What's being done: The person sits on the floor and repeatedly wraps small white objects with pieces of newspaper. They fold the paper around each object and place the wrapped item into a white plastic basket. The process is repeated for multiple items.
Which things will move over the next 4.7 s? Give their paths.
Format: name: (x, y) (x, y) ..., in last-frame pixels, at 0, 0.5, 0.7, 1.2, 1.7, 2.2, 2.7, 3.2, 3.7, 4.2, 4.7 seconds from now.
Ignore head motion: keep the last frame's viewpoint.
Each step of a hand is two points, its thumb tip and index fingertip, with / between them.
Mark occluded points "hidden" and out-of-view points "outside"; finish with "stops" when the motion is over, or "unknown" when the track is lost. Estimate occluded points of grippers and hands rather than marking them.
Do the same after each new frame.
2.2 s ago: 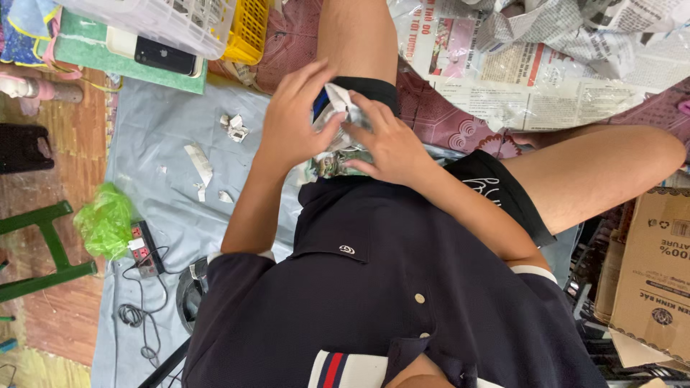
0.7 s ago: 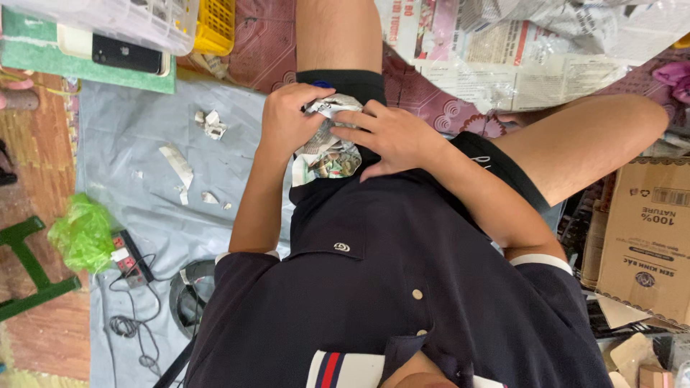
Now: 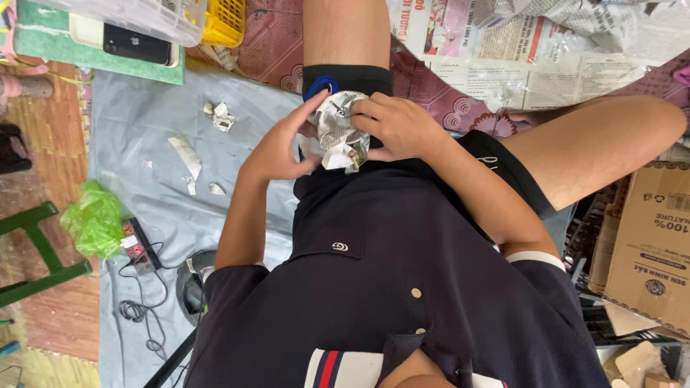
newspaper-wrapped bundle: (342, 129) (342, 117) (344, 118) (337, 126) (354, 121) (459, 44) outside hidden hidden hidden hidden
left hand: (319, 160)/(325, 91) (343, 138)/(328, 88) (346, 135)/(329, 89) (340, 124)/(332, 99) (371, 152)/(336, 86) (450, 89)/outside outside outside outside outside outside
right hand: (364, 153)/(354, 122) (361, 146)/(354, 122) (360, 145)/(352, 111) (363, 153)/(341, 125) (374, 139)/(356, 127) (464, 90)/(454, 55) outside unknown

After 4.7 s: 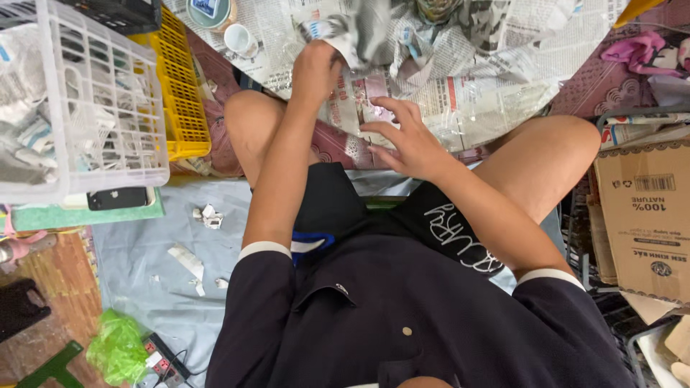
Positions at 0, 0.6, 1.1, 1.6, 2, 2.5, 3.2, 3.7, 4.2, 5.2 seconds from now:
white cup bundled in newspaper: (336, 41) (359, 153) (369, 155) (374, 149) (377, 184) (366, 243) (358, 217) (345, 217) (367, 213) (385, 208)
left hand: (336, 62)/(339, 52) (355, 164)/(360, 154) (366, 175)/(365, 155) (373, 195)/(352, 112) (367, 214)/(366, 152) (335, 260)/(337, 238) (348, 225)/(333, 221) (341, 204)/(331, 205) (344, 199)/(353, 206) (375, 197)/(373, 202)
right hand: (375, 150)/(365, 128) (366, 172)/(352, 140) (369, 172)/(373, 151) (372, 170)/(383, 158) (377, 203)/(389, 181) (381, 246)/(377, 199) (379, 188)/(377, 159) (368, 197)/(354, 183) (395, 170)/(381, 181) (405, 164)/(398, 186)

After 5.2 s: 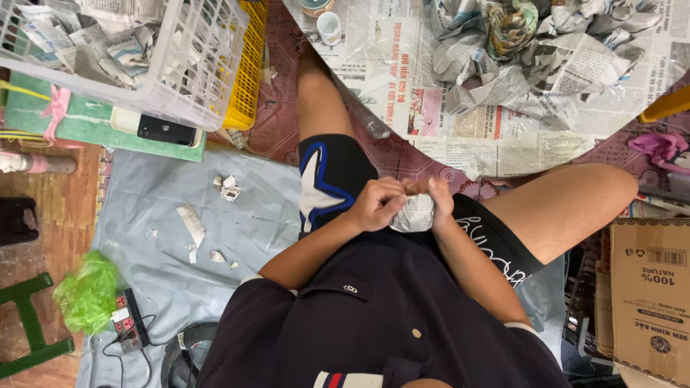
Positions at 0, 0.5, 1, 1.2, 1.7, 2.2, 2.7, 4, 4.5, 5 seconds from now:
white cup bundled in newspaper: (412, 212) (440, 198) (444, 36) (439, 11) (450, 19) outside stops
newspaper sheet with blue headline: hidden hidden hidden hidden hidden hidden hidden hidden outside (416, 158)
left hand: (406, 199)/(400, 206) (439, 188)/(419, 192) (429, 8)/(419, 36) outside outside/(429, 1) (455, 10)/outside (458, 24)/outside (180, 107)/(169, 85) (89, 16)/(64, 11) (402, 174)/(395, 166)
right hand: (435, 183)/(421, 203) (471, 172)/(445, 178) (506, 103)/(498, 78) (479, 106)/(482, 84) (463, 113)/(459, 97) (449, 120)/(446, 105) (438, 135)/(437, 123) (255, 205)/(233, 173) (336, 170)/(324, 149) (418, 175)/(421, 137)

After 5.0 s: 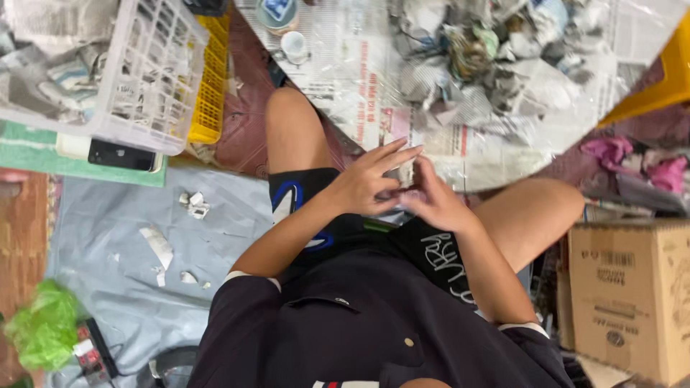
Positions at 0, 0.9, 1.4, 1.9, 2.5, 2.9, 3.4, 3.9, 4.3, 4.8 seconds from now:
newspaper sheet with blue headline: (403, 179) (410, 162) (410, 174) (409, 145) (385, 156) (340, 174) (310, 179) (305, 161) (303, 156) (286, 166)
small white cup: (293, 45) (293, 45) (293, 45) (293, 45) (293, 45) (293, 45) (293, 45) (293, 45) (300, 59) (292, 109)
left hand: (391, 195)/(385, 187) (391, 152)/(393, 145) (387, 147)/(380, 146) (404, 175)/(382, 176) (329, 143)/(317, 150) (291, 141)/(263, 122) (299, 176)/(279, 146) (334, 169)/(321, 133) (330, 162)/(323, 133) (333, 170)/(326, 139)
right hand: (406, 194)/(407, 159) (446, 158)/(450, 162) (426, 170)/(452, 151) (406, 180)/(412, 162) (442, 153)/(438, 152) (381, 143)/(381, 142) (339, 135)/(341, 129) (312, 85)/(308, 80) (297, 81)/(297, 79) (298, 132)/(300, 124)

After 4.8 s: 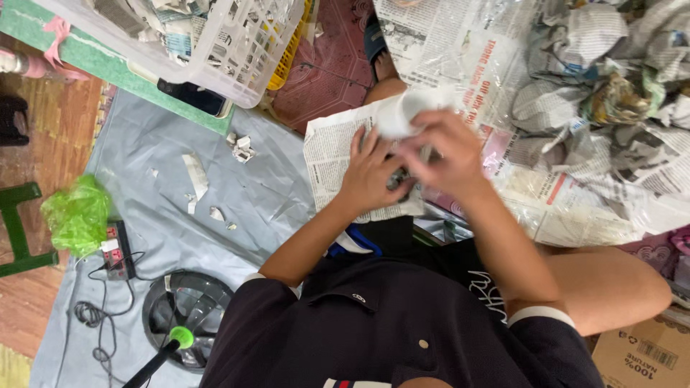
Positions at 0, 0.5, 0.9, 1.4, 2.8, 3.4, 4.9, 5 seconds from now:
newspaper sheet with blue headline: (361, 162) (375, 143) (387, 159) (383, 157) (422, 177) (417, 187) (389, 194) (388, 194)
small white cup: (401, 113) (420, 168) (431, 168) (407, 179) hidden hidden hidden hidden
left hand: (410, 182)/(416, 148) (412, 176)/(411, 146) (420, 228)/(428, 198) (409, 232)/(413, 222) (391, 210)/(401, 187) (378, 198)/(393, 187) (377, 180)/(388, 160) (379, 178)/(390, 160)
right hand: (399, 142)/(407, 136) (412, 192)/(433, 199) (435, 187)/(448, 182) (413, 200)/(415, 190) (442, 161)/(468, 143) (439, 163)/(442, 151) (409, 194)/(421, 172) (407, 195)/(413, 177)

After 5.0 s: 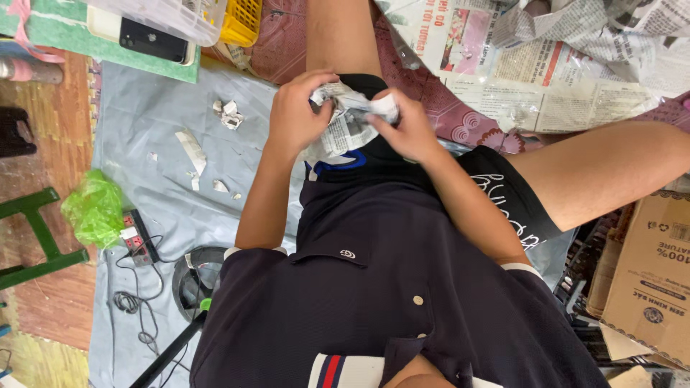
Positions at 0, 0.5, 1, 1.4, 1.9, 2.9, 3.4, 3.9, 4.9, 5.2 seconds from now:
newspaper sheet with blue headline: (345, 119) (333, 120) (342, 112) (343, 105) (342, 100) (574, 27) hidden hidden hidden hidden
left hand: (328, 101)/(334, 76) (327, 110)/(331, 78) (328, 138)/(328, 115) (346, 117)/(336, 115) (340, 105)/(335, 76) (483, 92)/(500, 41) (458, 106)/(470, 73) (459, 112)/(474, 82) (168, 7)/outside outside
right hand: (368, 118)/(372, 97) (347, 145)/(333, 112) (348, 130)/(344, 105) (352, 147)/(351, 112) (355, 124)/(356, 85) (547, 58)/(610, 5) unknown

